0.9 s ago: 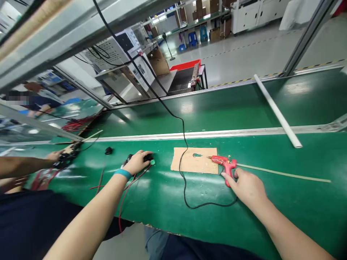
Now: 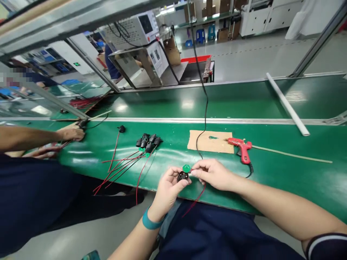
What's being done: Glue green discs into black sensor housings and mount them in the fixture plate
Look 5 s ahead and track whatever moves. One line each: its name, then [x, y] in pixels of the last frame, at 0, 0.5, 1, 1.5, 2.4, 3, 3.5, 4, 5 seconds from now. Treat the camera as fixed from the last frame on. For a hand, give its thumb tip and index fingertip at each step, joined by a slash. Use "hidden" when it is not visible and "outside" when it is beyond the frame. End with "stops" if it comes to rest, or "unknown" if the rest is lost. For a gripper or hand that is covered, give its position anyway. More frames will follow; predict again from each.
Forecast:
red hot glue gun: [242, 147] [242, 147] [242, 147] [241, 144] [245, 135] [241, 130] [312, 102] [293, 114] [214, 152]
black sensor housing with green disc and red wire: [183, 176] [167, 190] [131, 155] [193, 148] [193, 148] [194, 148] [194, 148] [188, 148] [192, 162]
left hand: [188, 179]/[184, 174] [168, 182]/[176, 184] [119, 150]/[133, 146] [191, 139]/[195, 143] [192, 139]/[197, 143] [192, 138]/[197, 143] [192, 138]/[197, 143] [185, 140]/[191, 142] [188, 150]/[200, 160]
right hand: [191, 174]/[192, 178] [169, 177]/[172, 186] [248, 146]/[259, 154] [239, 150]/[247, 157] [244, 139]/[253, 144] [242, 135]/[249, 137] [304, 116]/[317, 117] [286, 127]/[282, 129] [215, 160]/[214, 160]

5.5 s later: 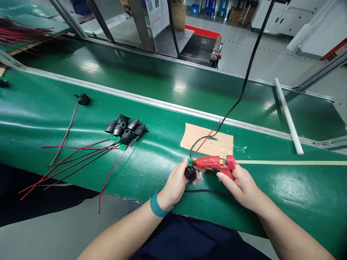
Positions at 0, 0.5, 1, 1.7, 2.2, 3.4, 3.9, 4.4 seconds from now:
red hot glue gun: [218, 165] [219, 166] [215, 168] [246, 148] [246, 152] stops
black sensor housing with green disc and red wire: [190, 173] [191, 174] [189, 169] [178, 147] [171, 170] [158, 180] [157, 180] [159, 186]
left hand: [188, 157]/[203, 170] [189, 158]/[202, 172] [187, 155]/[193, 171] [174, 135]/[188, 140] [167, 160]/[182, 164] [158, 181]/[166, 180] [160, 179]/[162, 176] [163, 188]/[166, 180]
right hand: [220, 175]/[219, 175] [221, 175]/[220, 173] [216, 177]/[214, 174] [246, 151]/[247, 162] [182, 157]/[173, 151] [170, 179]/[173, 186] [173, 187]/[163, 190] [163, 187]/[162, 193]

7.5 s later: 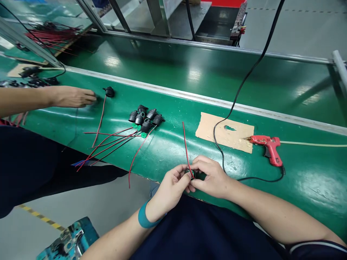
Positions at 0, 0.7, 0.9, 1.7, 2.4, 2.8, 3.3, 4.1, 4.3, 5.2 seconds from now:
black sensor housing with green disc and red wire: [194, 174] [188, 156] [179, 123] stops
black sensor housing with green disc and red wire: [158, 120] [158, 120] [158, 120] [160, 118] [172, 147] [175, 163] [184, 171] [169, 167] [171, 170] [177, 175]
left hand: [196, 173]/[196, 172] [187, 149]/[187, 151] [184, 123]/[177, 124] [161, 126]/[166, 124] [176, 150]/[176, 143] [183, 165]/[180, 157] [188, 177]/[189, 168] [165, 155]/[175, 157] [169, 160]/[179, 162] [176, 163]/[187, 169]
right hand: [193, 179]/[187, 174] [190, 166]/[190, 153] [191, 167]/[191, 156] [176, 173]/[178, 163] [179, 165]/[181, 162] [190, 171]/[189, 173] [193, 165]/[196, 169] [171, 148]/[170, 149] [180, 176]/[172, 170] [183, 172]/[177, 169]

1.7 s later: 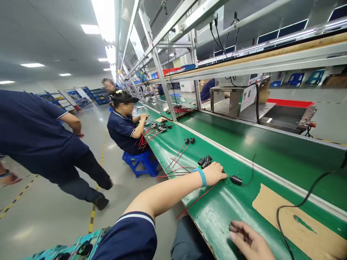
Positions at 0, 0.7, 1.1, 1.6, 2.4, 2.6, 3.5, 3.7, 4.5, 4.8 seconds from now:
black sensor housing with green disc and red wire: [222, 171] [232, 203] [230, 221] [239, 237] [227, 222] [229, 226] [234, 237] [238, 251] [238, 249] [235, 241]
left hand: [223, 178]/[226, 178] [235, 207]/[236, 200] [241, 229]/[239, 218] [246, 247]/[247, 237] [228, 206]/[233, 215] [231, 213]/[237, 222] [238, 221]/[246, 236] [242, 236]/[246, 253] [245, 245]/[246, 251] [245, 229]/[250, 243]
right hand: [231, 234]/[229, 225] [247, 223]/[241, 223] [248, 241]/[246, 244] [254, 236]/[256, 245] [237, 203]/[234, 204] [241, 237]/[232, 226] [246, 236]/[238, 228] [242, 233]/[235, 233] [238, 228]/[232, 233] [277, 239]/[270, 227]

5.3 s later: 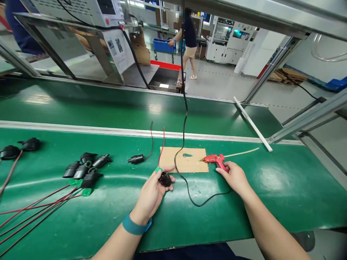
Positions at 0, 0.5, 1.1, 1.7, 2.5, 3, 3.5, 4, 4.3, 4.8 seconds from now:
red hot glue gun: [217, 160] [230, 153] [198, 164] [185, 169] [185, 170] [186, 172] [205, 160] [215, 158] stops
black sensor housing with green disc and red wire: [165, 179] [165, 178] [161, 183] [163, 184] [164, 184] [165, 184] [160, 183] [154, 206] [138, 221] [132, 221]
left hand: [164, 169]/[171, 169] [165, 168]/[173, 168] [156, 169]/[171, 175] [157, 170]/[173, 180] [158, 170]/[173, 178] [158, 172]/[172, 170] [154, 170]/[169, 170] [148, 193]/[165, 191] [134, 208]/[153, 207] [136, 219]/[144, 206]
right hand: [217, 169]/[222, 169] [232, 158]/[232, 163] [198, 178]/[196, 179] [186, 180]/[189, 184] [186, 180]/[186, 182] [186, 184]/[181, 179] [203, 166]/[207, 173] [180, 175]/[174, 164] [145, 199]/[147, 204] [139, 217]/[149, 218]

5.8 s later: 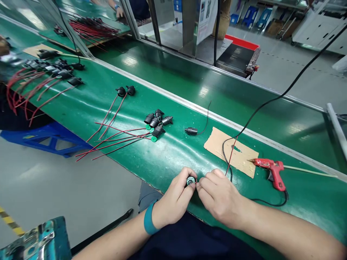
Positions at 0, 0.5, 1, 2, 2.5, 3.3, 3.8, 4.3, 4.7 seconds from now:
black sensor housing with green disc and red wire: [190, 181] [192, 182] [192, 186] [190, 190] [196, 193] [207, 197] [205, 196] stops
left hand: [193, 182]/[197, 181] [193, 185]/[195, 188] [194, 187]/[198, 182] [195, 192]/[194, 196] unknown
right hand: [201, 189]/[203, 198] [197, 197]/[200, 198] [200, 191]/[202, 197] unknown

